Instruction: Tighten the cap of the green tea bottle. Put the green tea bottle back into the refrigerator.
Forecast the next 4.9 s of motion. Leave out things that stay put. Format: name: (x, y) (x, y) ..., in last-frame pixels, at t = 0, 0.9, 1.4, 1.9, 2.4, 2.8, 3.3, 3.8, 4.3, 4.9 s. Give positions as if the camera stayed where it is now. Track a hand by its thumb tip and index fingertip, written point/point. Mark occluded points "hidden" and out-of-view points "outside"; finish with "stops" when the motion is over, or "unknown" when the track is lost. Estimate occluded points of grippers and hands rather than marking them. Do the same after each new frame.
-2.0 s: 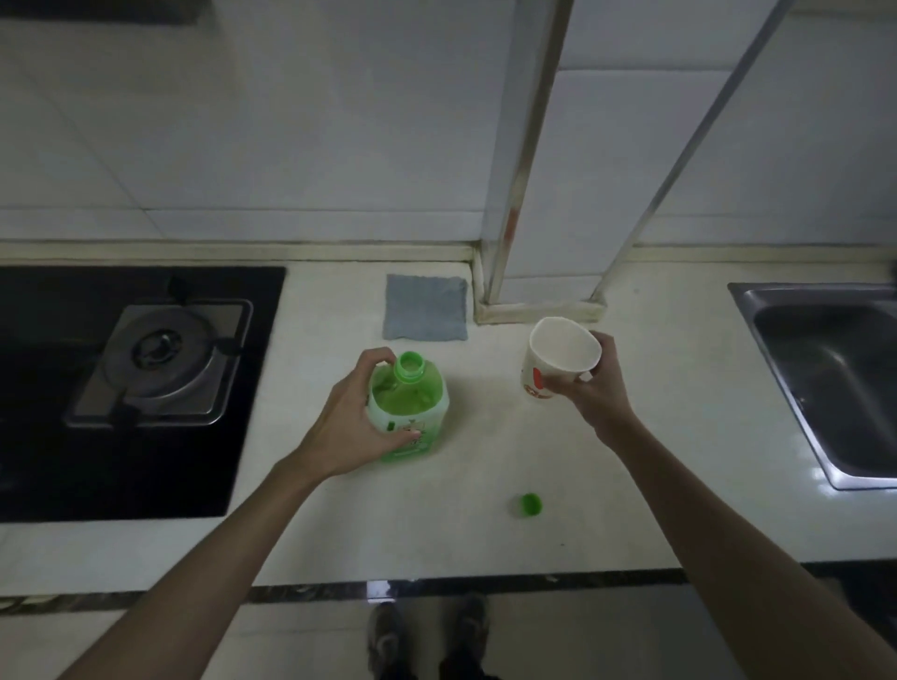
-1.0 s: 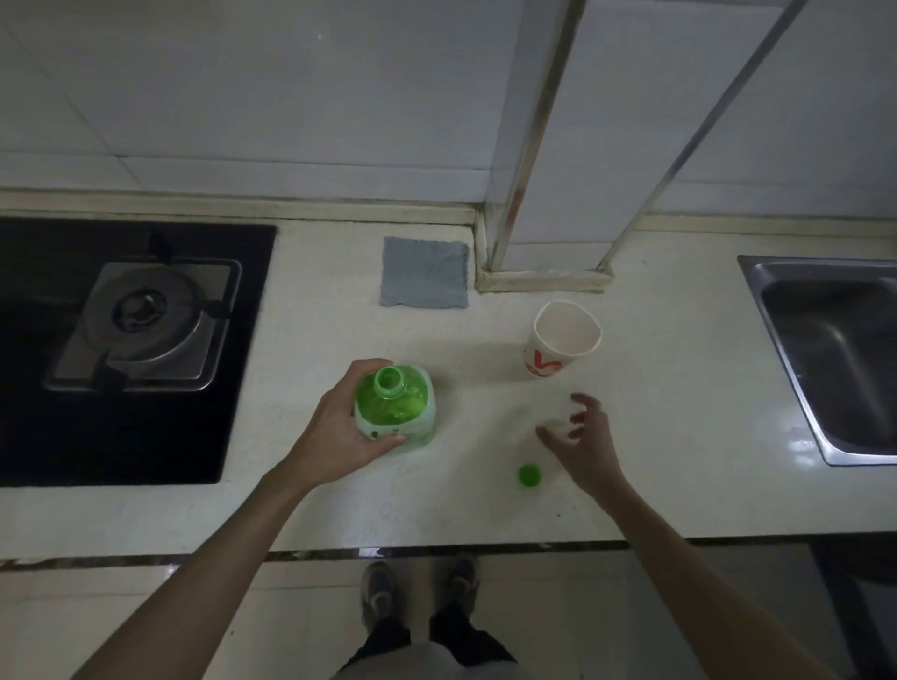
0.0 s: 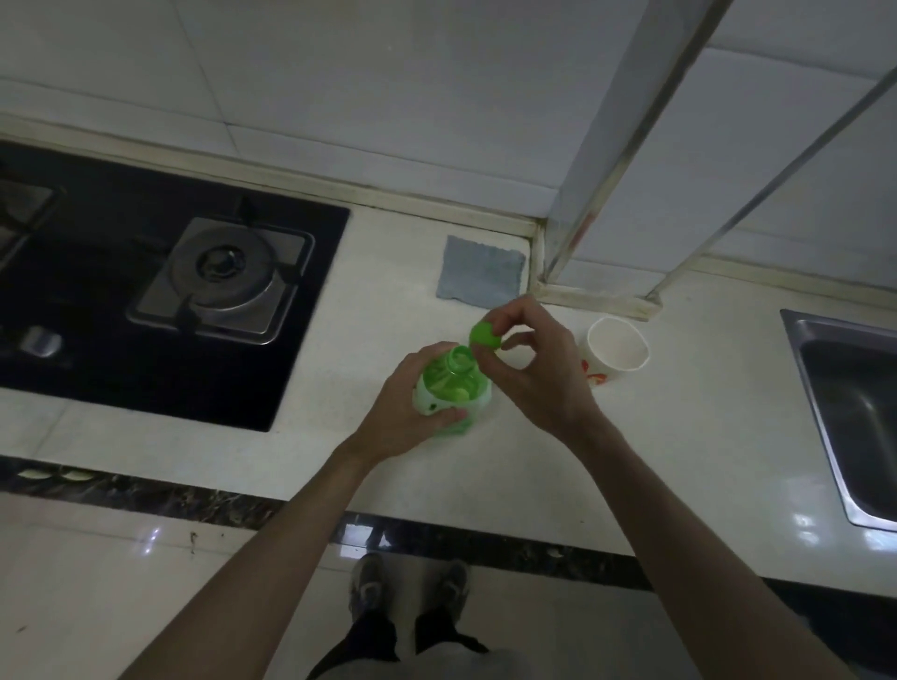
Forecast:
green tea bottle: (453, 391) (451, 393) (452, 393) (452, 394) (449, 395) (452, 394) (456, 396) (453, 396) (447, 322) outside
green bottle cap: (485, 336) (460, 356) (457, 355) (457, 360) (460, 353) (460, 357) (470, 356) (466, 357) (460, 230) hidden
left hand: (467, 413)/(453, 350) (470, 409)/(453, 350) (469, 409)/(454, 347) (469, 413)/(451, 353) (467, 412)/(457, 349) (466, 414)/(455, 351) (473, 414)/(457, 349) (455, 437)/(446, 360) (445, 371)/(435, 270) (455, 173)/outside
right hand: (475, 348)/(495, 334) (465, 365)/(443, 353) (451, 366)/(432, 331) (451, 373)/(440, 341) (437, 351)/(479, 352) (459, 367)/(449, 339) (446, 362)/(476, 357) (469, 434)/(482, 364) (450, 348)/(486, 253) outside

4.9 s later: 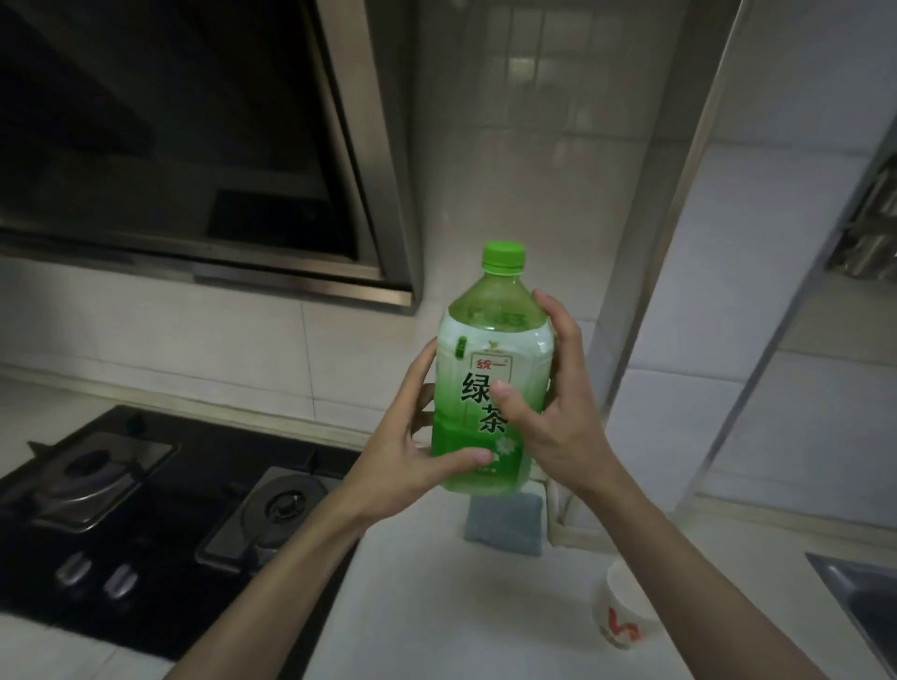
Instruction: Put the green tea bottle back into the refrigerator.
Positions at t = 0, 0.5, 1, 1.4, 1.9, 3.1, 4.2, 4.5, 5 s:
green tea bottle: (491, 386) (491, 351) (109, 444) hidden hidden hidden hidden hidden hidden
green bottle cap: (503, 257) (496, 198) outside hidden hidden hidden hidden hidden hidden
left hand: (484, 460)/(444, 345) (489, 437)/(433, 315) (171, 545)/(6, 365) unknown
right hand: (489, 381)/(528, 295) (486, 334)/(509, 241) (96, 403)/(101, 230) unknown

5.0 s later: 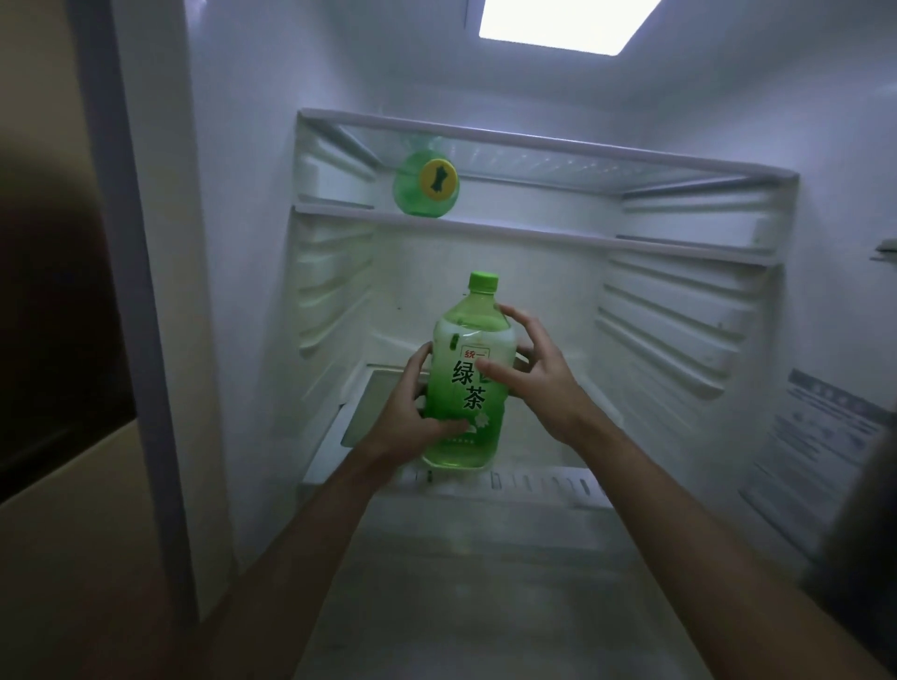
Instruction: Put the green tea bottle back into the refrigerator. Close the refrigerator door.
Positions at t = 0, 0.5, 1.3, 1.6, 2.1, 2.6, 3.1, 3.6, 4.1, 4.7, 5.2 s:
green tea bottle: (469, 383) (462, 358) stops
left hand: (470, 432)/(439, 347) (461, 401)/(434, 331) (462, 436)/(437, 387) (433, 536)/(406, 444) outside unknown
right hand: (480, 364)/(494, 309) (466, 341)/(482, 298) (490, 422)/(514, 367) (526, 548)/(533, 461) outside/(557, 667) unknown

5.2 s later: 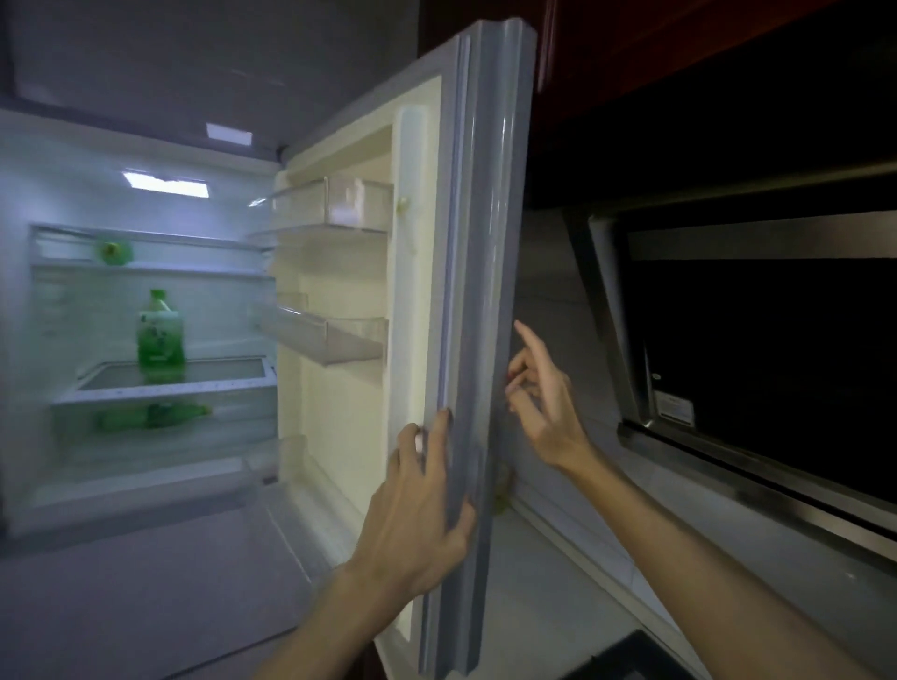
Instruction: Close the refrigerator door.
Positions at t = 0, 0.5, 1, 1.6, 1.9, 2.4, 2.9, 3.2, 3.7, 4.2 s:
upper refrigerator door: (392, 344) (215, 357) (114, 318) (133, 307) (134, 294) (130, 300) (143, 303) (148, 299) (155, 308) (161, 499)
left hand: (474, 495)/(447, 402) (195, 531)/(77, 425) outside outside outside outside outside outside outside outside
right hand: (506, 378)/(516, 320) (211, 385)/(208, 314) outside outside outside outside outside outside outside (8, 484)/(19, 430)

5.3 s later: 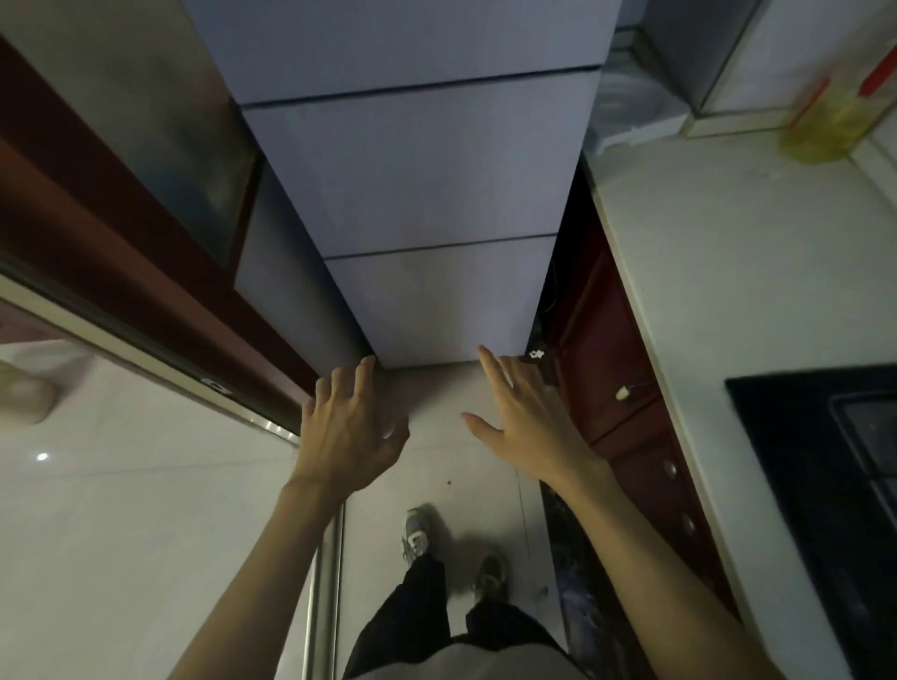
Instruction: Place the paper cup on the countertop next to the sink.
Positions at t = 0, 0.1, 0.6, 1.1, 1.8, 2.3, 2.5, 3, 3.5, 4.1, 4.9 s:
left hand: (404, 417)/(368, 358) (408, 439)/(369, 376) (376, 596)/(319, 519) outside outside unknown
right hand: (461, 409)/(482, 341) (461, 426)/(484, 354) (444, 580)/(472, 484) outside outside unknown

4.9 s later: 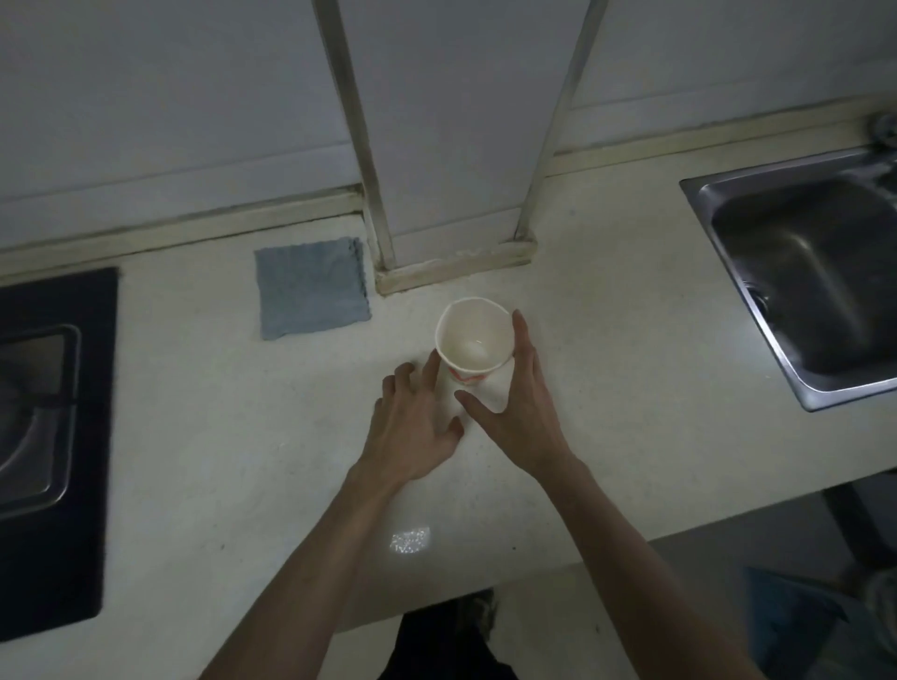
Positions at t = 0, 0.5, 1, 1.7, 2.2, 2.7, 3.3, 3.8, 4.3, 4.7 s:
white paper cup with red logo: (474, 341) (504, 317) (668, 303) outside outside outside outside outside outside outside
left hand: (464, 418)/(435, 348) (498, 398)/(463, 323) (633, 380)/(617, 305) outside outside outside outside outside outside outside
right hand: (457, 397)/(517, 316) (469, 349)/(543, 274) (643, 339)/(773, 260) outside outside outside outside outside outside outside

